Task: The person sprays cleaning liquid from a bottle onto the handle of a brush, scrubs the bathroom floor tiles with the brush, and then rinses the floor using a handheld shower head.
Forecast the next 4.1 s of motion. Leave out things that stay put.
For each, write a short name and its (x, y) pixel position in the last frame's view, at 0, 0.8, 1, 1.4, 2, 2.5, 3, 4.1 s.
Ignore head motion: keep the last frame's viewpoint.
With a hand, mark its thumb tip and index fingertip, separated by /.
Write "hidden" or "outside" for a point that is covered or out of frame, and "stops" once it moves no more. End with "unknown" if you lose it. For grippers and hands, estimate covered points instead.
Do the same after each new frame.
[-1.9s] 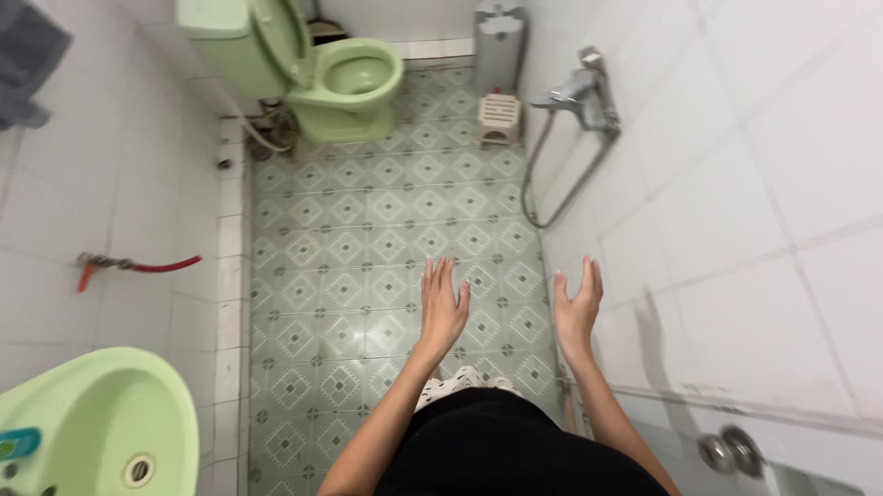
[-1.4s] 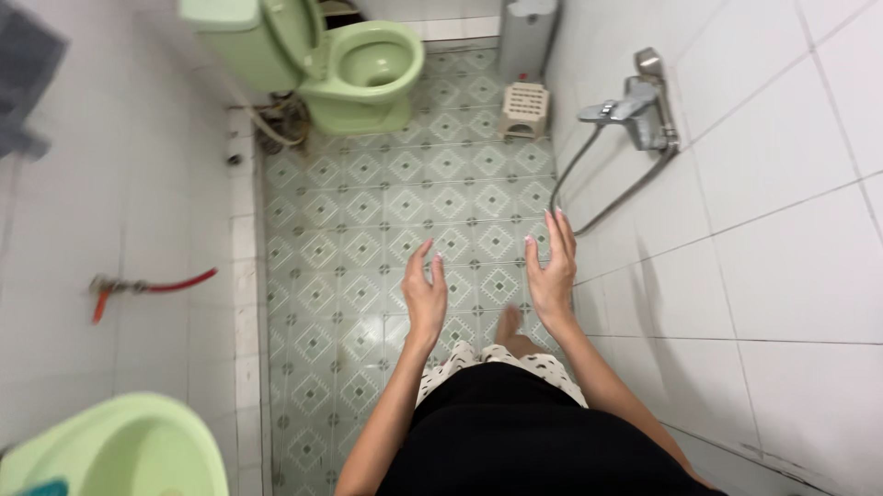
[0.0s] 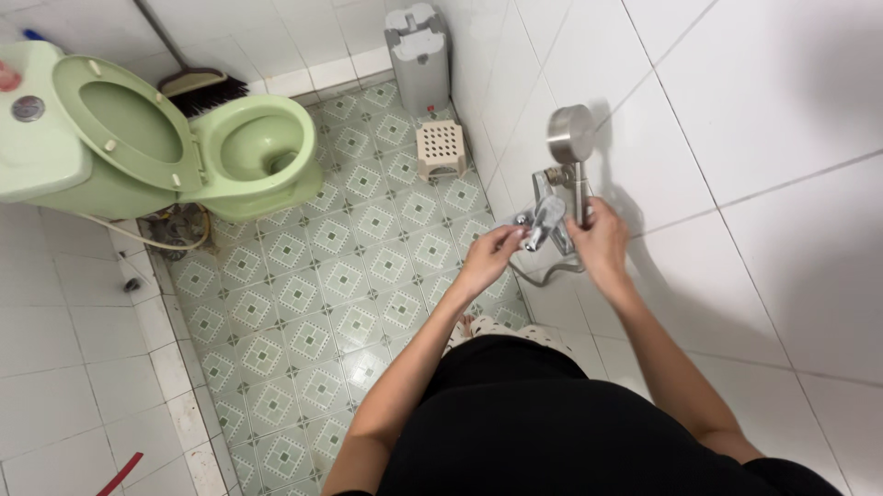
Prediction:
metal handheld shower head: (571, 135) (395, 278) (390, 288) (379, 290) (353, 307) (320, 324) (358, 300) (371, 321)
left hand: (521, 234)/(526, 229) (426, 278)/(424, 295) (427, 288)/(426, 302) (428, 285)/(425, 300) (420, 291)/(419, 303) (406, 297)/(404, 313) (436, 282)/(435, 297) (372, 333)/(382, 322)
right hand: (570, 220)/(581, 209) (503, 228)/(511, 214) (510, 229)/(517, 219) (521, 235)/(531, 215) (511, 221)/(523, 209) (512, 223)/(522, 214) (443, 334)/(439, 325) (457, 320)/(469, 323)

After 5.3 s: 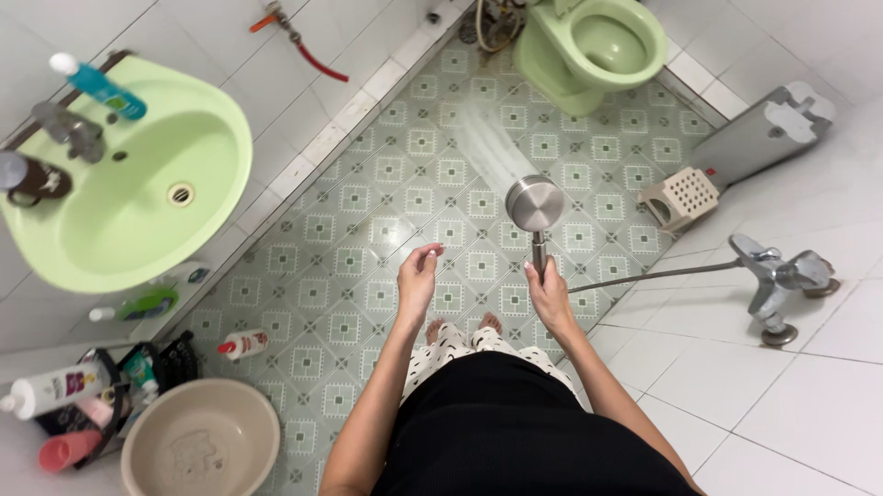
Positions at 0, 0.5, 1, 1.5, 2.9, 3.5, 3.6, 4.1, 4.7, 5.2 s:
metal handheld shower head: (534, 205) (424, 259) (387, 299) (294, 378) (220, 335) (164, 367) (159, 369) (153, 367) (131, 369) (134, 358)
white bottle with red pump: (244, 344) (244, 344) (244, 344) (244, 344) (249, 342) (161, 384) (122, 397) (3, 436) (47, 413) (41, 414)
left hand: (431, 253)/(439, 246) (373, 300)/(375, 287) (330, 352)/(331, 339) (267, 404)/(264, 394) (196, 376)/(188, 373) (31, 451)/(15, 448) outside outside outside outside
right hand: (527, 265)/(537, 272) (448, 313)/(458, 313) (418, 350)/(431, 348) (341, 412)/(356, 404) (252, 358)/(267, 355) (205, 394)/(221, 387) (201, 394)/(219, 386) (184, 391)/(204, 380) (155, 390)/(174, 382) (163, 380)/(176, 374)

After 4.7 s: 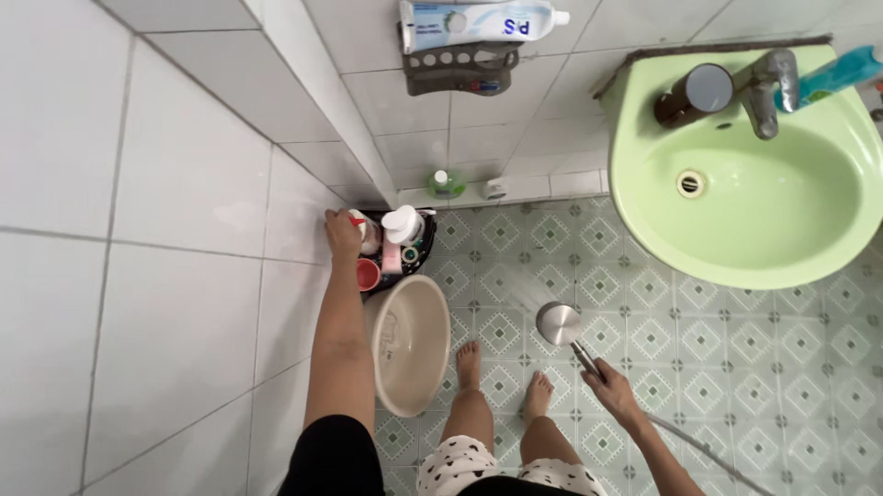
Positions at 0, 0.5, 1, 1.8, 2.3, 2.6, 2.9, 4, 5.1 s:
metal handheld shower head: (559, 325) (560, 315) (561, 325) (626, 463) outside outside outside outside outside
left hand: (351, 226)/(349, 216) (355, 229)/(355, 214) (359, 231)/(336, 216) (571, 378)/(572, 374) (543, 412)/(547, 404) (547, 419)/(554, 409) (536, 426)/(545, 416) (480, 466)/(489, 457) (506, 458)/(516, 451)
right hand: (581, 370)/(589, 373) (584, 364)/(589, 365) (584, 376)/(588, 375) outside outside outside outside outside outside

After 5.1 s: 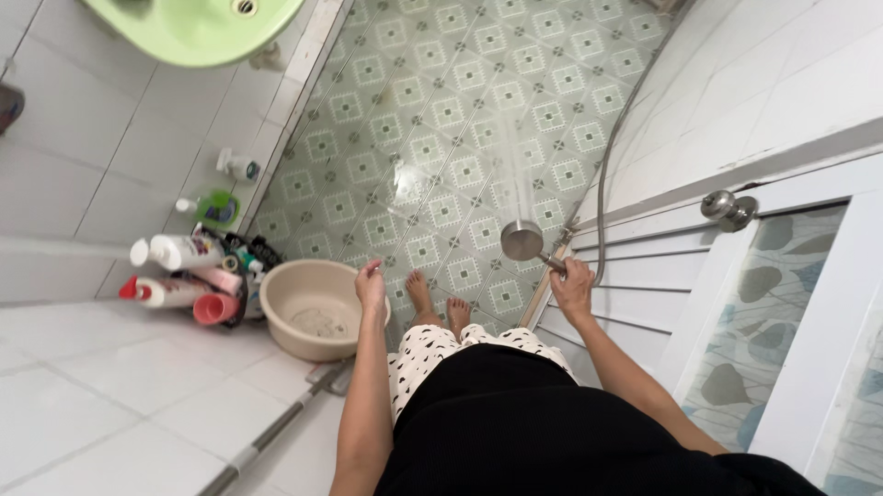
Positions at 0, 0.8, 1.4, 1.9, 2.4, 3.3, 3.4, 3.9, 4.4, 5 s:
metal handheld shower head: (521, 241) (545, 176) (527, 116) (469, 68) (473, 43) outside outside outside outside outside
left hand: (376, 268)/(380, 258) (421, 158)/(425, 154) (460, 118)/(463, 109) (413, 112)/(407, 106) (408, 114)/(403, 107) (520, 11)/(519, 6) outside outside outside outside
right hand: (554, 270)/(562, 272) (552, 220)/(559, 233) (544, 161)/(552, 166) (504, 107)/(513, 111) (510, 78)/(521, 81) (635, 23)/(641, 34) (644, 19)/(649, 30) (722, 21)/(719, 35) outside outside

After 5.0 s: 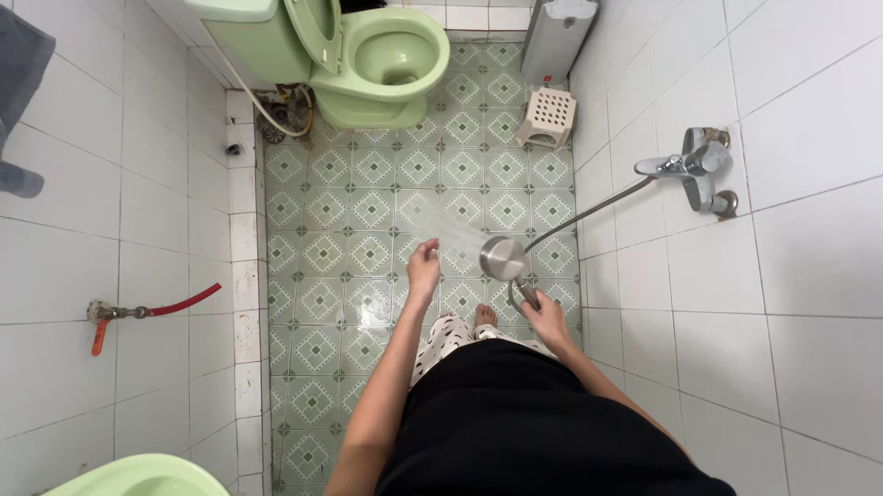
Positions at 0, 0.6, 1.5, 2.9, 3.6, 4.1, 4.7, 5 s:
metal handheld shower head: (504, 259) (563, 261) (590, 274) (706, 119) (698, 166) stops
chrome faucet lever: (704, 160) (704, 160) (722, 172) (686, 182) stops
left hand: (431, 252)/(434, 242) (444, 256)/(447, 245) (673, 204)/(703, 184) (607, 197)/(612, 182) (441, 292)/(436, 281) (319, 388)/(316, 380) (345, 180)/(344, 187) (373, 80)/(366, 79)
right hand: (524, 303)/(528, 302) (572, 312)/(574, 314) (596, 321)/(599, 321) (704, 163)/(711, 167) (635, 139)/(638, 123) (356, 318)/(349, 305) (432, 145)/(431, 135) (447, 51)/(444, 44)

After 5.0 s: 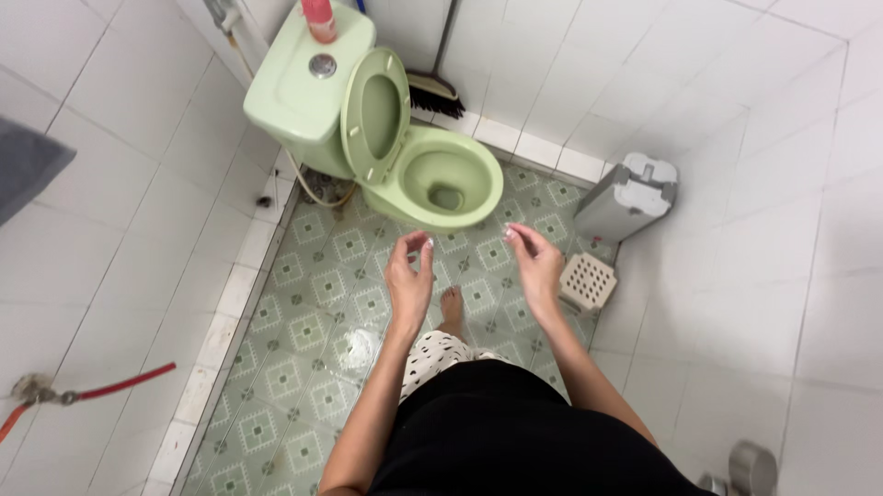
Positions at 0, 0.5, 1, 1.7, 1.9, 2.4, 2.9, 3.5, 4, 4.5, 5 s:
long-handled floor brush with black bristles: (433, 92) (433, 92) (433, 92) (425, 98) (458, 102) (449, 292) (359, 495) outside outside outside outside
left hand: (427, 243)/(421, 235) (423, 130)/(418, 126) (406, 92)/(401, 93) (407, 101)/(402, 98) (399, 134)/(392, 129) (384, 328)/(376, 320) outside/(353, 481) outside outside outside outside
right hand: (513, 234)/(512, 224) (497, 101)/(493, 99) (429, 4)/(431, 9) outside outside (228, 221)/(259, 218) outside outside outside outside outside

